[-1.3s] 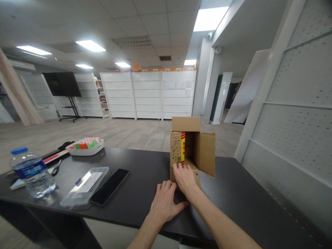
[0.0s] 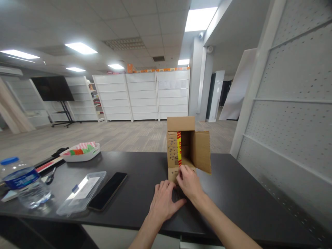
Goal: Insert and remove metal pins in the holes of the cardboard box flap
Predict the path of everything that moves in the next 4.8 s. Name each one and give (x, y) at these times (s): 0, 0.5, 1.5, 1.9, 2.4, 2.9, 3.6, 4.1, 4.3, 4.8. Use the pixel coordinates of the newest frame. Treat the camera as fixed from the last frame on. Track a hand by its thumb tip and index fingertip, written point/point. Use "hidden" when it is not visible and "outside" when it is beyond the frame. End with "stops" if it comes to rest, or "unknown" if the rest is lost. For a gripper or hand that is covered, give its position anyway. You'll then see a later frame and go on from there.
thin metal pin: (179, 170) (178, 176) (179, 192) (178, 193) (178, 193) hidden hidden hidden hidden hidden
right hand: (182, 174)/(179, 174) (181, 175)/(177, 176) (184, 194)/(182, 197) (183, 193)/(181, 197) (183, 191)/(180, 194) (184, 180)/(179, 171) (183, 177)/(179, 169) (184, 178)/(179, 172) (185, 176)/(180, 173) (183, 172)/(181, 172)

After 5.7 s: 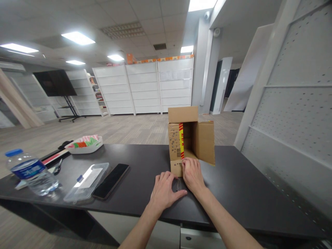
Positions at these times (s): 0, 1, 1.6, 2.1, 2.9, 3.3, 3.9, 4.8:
thin metal pin: hidden (181, 165) (182, 171) (182, 183) (181, 184) (180, 183) (180, 184) hidden
right hand: (184, 164)/(183, 164) (183, 166)/(181, 168) (185, 172)/(182, 168) (185, 182)/(181, 181) (185, 185)/(184, 188) (185, 183)/(183, 186) (184, 184)/(182, 188) (183, 184)/(182, 189)

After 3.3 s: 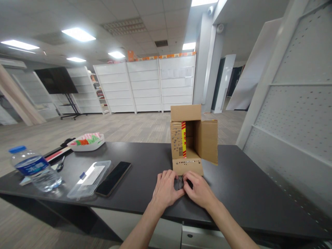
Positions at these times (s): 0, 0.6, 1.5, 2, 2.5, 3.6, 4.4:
right hand: (187, 182)/(185, 185) (186, 183)/(185, 186) (186, 183)/(184, 187) (185, 183)/(184, 190) (185, 183)/(184, 189) (186, 173)/(179, 166) (186, 173)/(180, 170)

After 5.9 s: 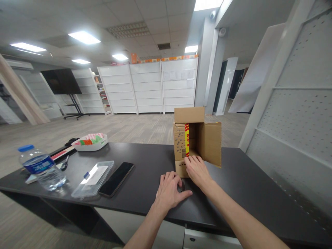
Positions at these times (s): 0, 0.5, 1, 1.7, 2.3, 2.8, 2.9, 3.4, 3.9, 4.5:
thin metal pin: hidden (184, 158) (183, 163) (186, 184) (186, 185) (186, 185) hidden hidden hidden hidden
left hand: (191, 194)/(181, 188) (191, 193)/(181, 188) (191, 193)/(180, 187) (185, 190)/(181, 188) (186, 191)/(181, 188) (185, 190)/(181, 187) (185, 190)/(181, 187) (185, 190)/(181, 188) (186, 189)/(181, 188) (191, 194)/(180, 188)
right hand: (188, 164)/(186, 164) (188, 163)/(186, 164) (189, 167)/(185, 168) (192, 188)/(187, 188) (191, 186)/(187, 188) (190, 187)/(186, 189) (190, 187)/(186, 189) (189, 187)/(186, 190) (190, 183)/(186, 182) (189, 171)/(183, 166)

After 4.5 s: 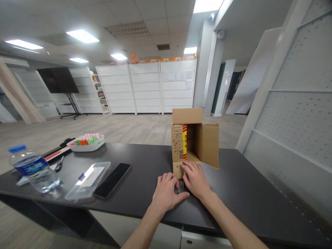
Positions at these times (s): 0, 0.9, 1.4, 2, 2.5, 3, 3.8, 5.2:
thin metal pin: hidden hidden hidden hidden (184, 160) (185, 172) (184, 186) hidden
right hand: (186, 173)/(180, 167) (188, 174)/(183, 170) (189, 170)/(185, 169) (188, 165)/(186, 164) (187, 164)/(186, 164) (190, 174)/(186, 173) (190, 192)/(184, 192) (192, 175)/(187, 173)

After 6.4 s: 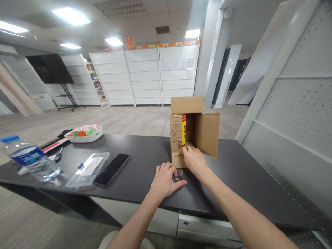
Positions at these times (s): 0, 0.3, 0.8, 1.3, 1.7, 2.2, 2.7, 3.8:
thin metal pin: hidden (181, 149) (183, 152) (185, 175) (185, 175) (185, 176) hidden hidden
right hand: (186, 154)/(184, 152) (185, 153)/(183, 152) (188, 158)/(185, 157) (191, 180)/(186, 179) (190, 178)/(188, 178) (190, 180)/(184, 179) (192, 173)/(187, 172) (190, 154)/(188, 153)

